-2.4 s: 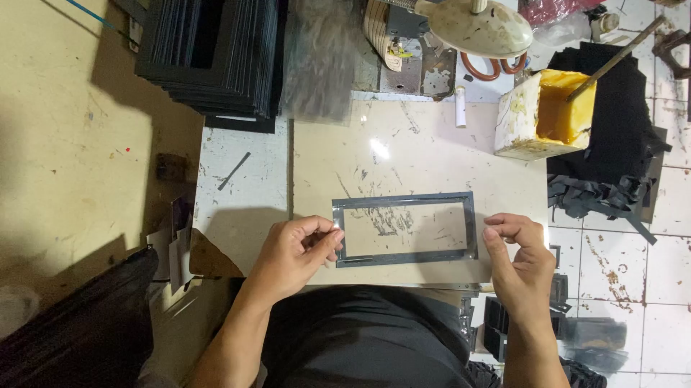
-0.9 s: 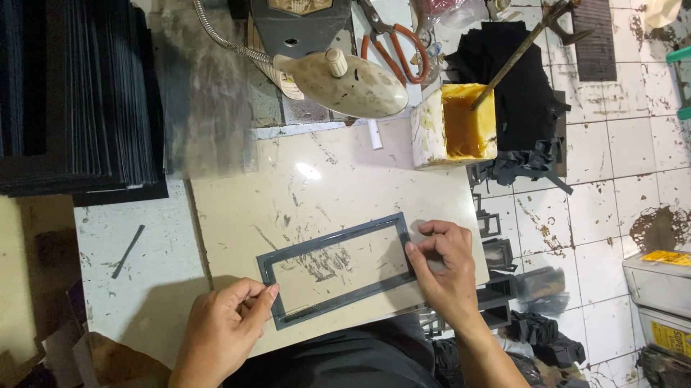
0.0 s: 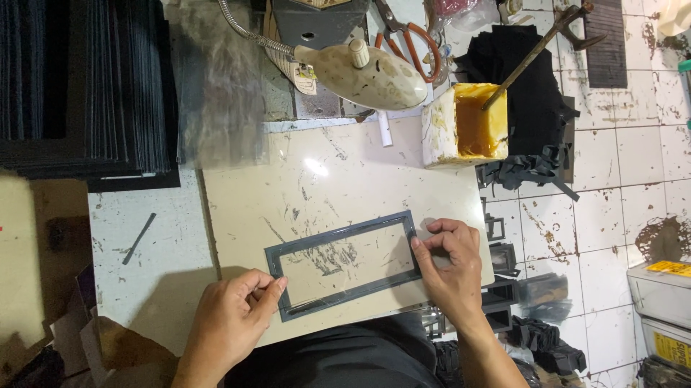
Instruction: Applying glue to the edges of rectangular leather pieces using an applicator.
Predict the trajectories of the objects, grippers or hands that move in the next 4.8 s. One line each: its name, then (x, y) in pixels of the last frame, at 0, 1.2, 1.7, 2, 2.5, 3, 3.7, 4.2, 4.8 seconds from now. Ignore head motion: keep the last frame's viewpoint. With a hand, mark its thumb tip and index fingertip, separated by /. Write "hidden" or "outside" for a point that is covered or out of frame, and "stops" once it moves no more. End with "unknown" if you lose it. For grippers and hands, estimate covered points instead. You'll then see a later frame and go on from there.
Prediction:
clear plastic sheet: (345, 266) (345, 263) (343, 263) (350, 255) (338, 259) (342, 260) (342, 264) (349, 259) (319, 260)
left hand: (286, 282)/(273, 298) (282, 281)/(270, 296) (346, 322)/(345, 290) (347, 318)/(347, 291) (330, 330)/(319, 298) (304, 331)/(287, 306) (294, 277)/(280, 248) (340, 258)/(334, 236) (400, 269)/(391, 222)
right hand: (413, 243)/(422, 250) (411, 244)/(422, 246) (353, 285)/(380, 242) (398, 272)/(432, 234) (404, 270)/(430, 225) (294, 280)/(287, 210) (330, 237)/(345, 191) (381, 220)/(407, 188) (410, 224)/(440, 187)

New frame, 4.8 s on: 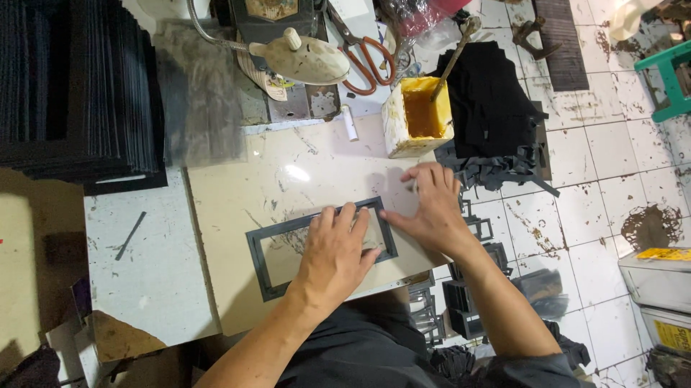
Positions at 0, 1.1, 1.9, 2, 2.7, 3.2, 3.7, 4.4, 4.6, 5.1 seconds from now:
black rectangular leather frame: (318, 248) (309, 257) (528, 305) (510, 308) (465, 227) (446, 291) (418, 260) (405, 210) (383, 224) (382, 227)
clear plastic sheet: (302, 251) (309, 257) (528, 305) (510, 308) (464, 229) (446, 291) (418, 260) (392, 233) (383, 224) (382, 227)
left hand: (377, 252)/(364, 210) (272, 254)/(256, 238) (466, 253)/(457, 214) (399, 240)/(397, 212) (348, 255)/(346, 223) (343, 248)/(340, 217) (354, 255)/(356, 223) (342, 258)/(342, 228) (360, 254)/(360, 221) (374, 254)/(375, 223)
right hand: (385, 213)/(408, 177) (370, 218)/(357, 166) (603, 329)/(605, 327) (568, 318)/(570, 315) (484, 248)/(485, 242) (467, 304)/(467, 298) (439, 270)/(441, 267) (417, 212)/(421, 200) (404, 227)/(403, 228) (397, 256)/(396, 260)

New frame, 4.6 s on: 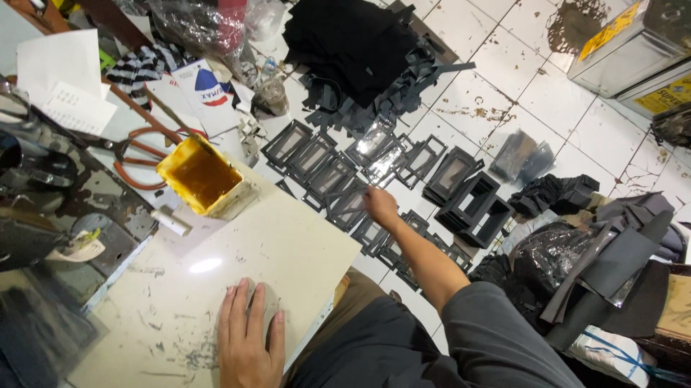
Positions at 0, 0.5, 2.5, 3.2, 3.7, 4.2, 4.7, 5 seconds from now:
black rectangular leather frame: (351, 203) (352, 206) (362, 246) (322, 207) hidden hidden hidden hidden
clear plastic sheet: (351, 203) (352, 206) (362, 247) hidden hidden hidden hidden hidden
white glue applicator stick: (171, 222) (171, 222) (171, 222) (171, 222) (171, 222) (171, 222) (283, 185) (278, 201)
right hand: (365, 196)/(367, 197) (382, 221)/(385, 223) (381, 243)/(381, 237) (351, 195)/(348, 186) (313, 301)/(313, 303) (221, 327)/(205, 298) (279, 216)/(278, 194) (279, 241)/(280, 218)

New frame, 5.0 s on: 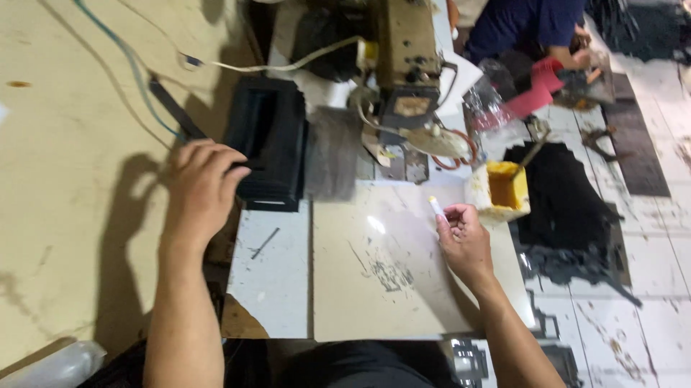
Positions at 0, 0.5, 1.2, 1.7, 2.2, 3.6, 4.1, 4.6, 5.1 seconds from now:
black rectangular leather frame: (259, 127) (395, 263) (399, 252) stops
white glue applicator stick: (437, 209) (513, 234) (500, 174) (508, 180) (536, 191) (384, 205) (384, 218) (387, 256) (390, 290)
left hand: (245, 170)/(240, 160) (385, 215)/(382, 206) (370, 260)/(364, 225) (366, 255)/(365, 212) (369, 249)/(371, 201) (370, 249)/(362, 196) stops
right hand: (439, 219)/(446, 212) (510, 240)/(513, 231) (502, 174)/(500, 163) (512, 175)/(508, 163) (541, 187)/(531, 175) (391, 203)/(389, 195) (391, 217)/(387, 207) (398, 261)/(390, 247) (404, 305)/(393, 285)

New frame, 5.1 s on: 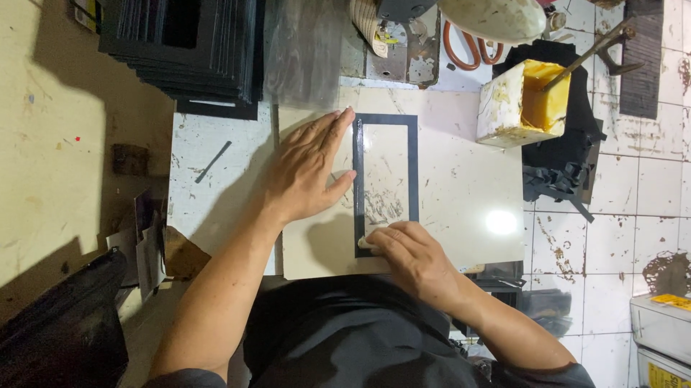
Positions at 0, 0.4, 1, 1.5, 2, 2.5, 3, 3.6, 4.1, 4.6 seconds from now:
black rectangular leather frame: (385, 185) (385, 185) (387, 196) (397, 207) (406, 201) (406, 201) (406, 201) (398, 186) (373, 210) (381, 210)
white glue applicator stick: (369, 241) (441, 230) (553, 103) (548, 127) (367, 174) (356, 176) (357, 224) (563, 103) (545, 97) (544, 114)
left hand: (350, 175)/(344, 110) (345, 170)/(344, 109) (334, 234)/(341, 226) (331, 225)/(320, 182) (332, 177)/(326, 165) (334, 176)/(327, 166) (336, 175)/(329, 167) (379, 225)/(384, 210) (338, 197)/(331, 158) (346, 188)/(346, 126)
right hand: (382, 253)/(372, 233) (462, 232)/(457, 221) (565, 100)/(559, 90) (560, 120)/(553, 115) (380, 174)/(373, 159) (372, 180)/(361, 164) (370, 231)/(356, 216) (576, 107)/(576, 96) (557, 92)/(551, 83) (558, 106)/(553, 97)

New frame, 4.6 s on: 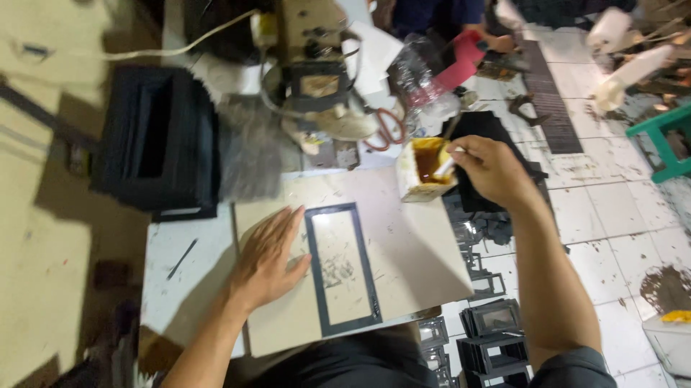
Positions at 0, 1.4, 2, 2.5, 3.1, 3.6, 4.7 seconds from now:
white glue applicator stick: (447, 165) (322, 222) (327, 265) (333, 304) (315, 212) (326, 268) (430, 187)
left hand: (309, 257)/(298, 207) (308, 257)/(292, 197) (309, 257)/(292, 200) (310, 256)/(292, 200) (308, 257)/(291, 199) (311, 252)/(293, 201) (308, 247)/(311, 211)
right hand: (453, 157)/(449, 151) (329, 217)/(325, 208) (337, 266)/(326, 253) (346, 304)/(331, 293) (324, 209)/(317, 199) (336, 270)/(325, 260) (442, 185)/(440, 180)

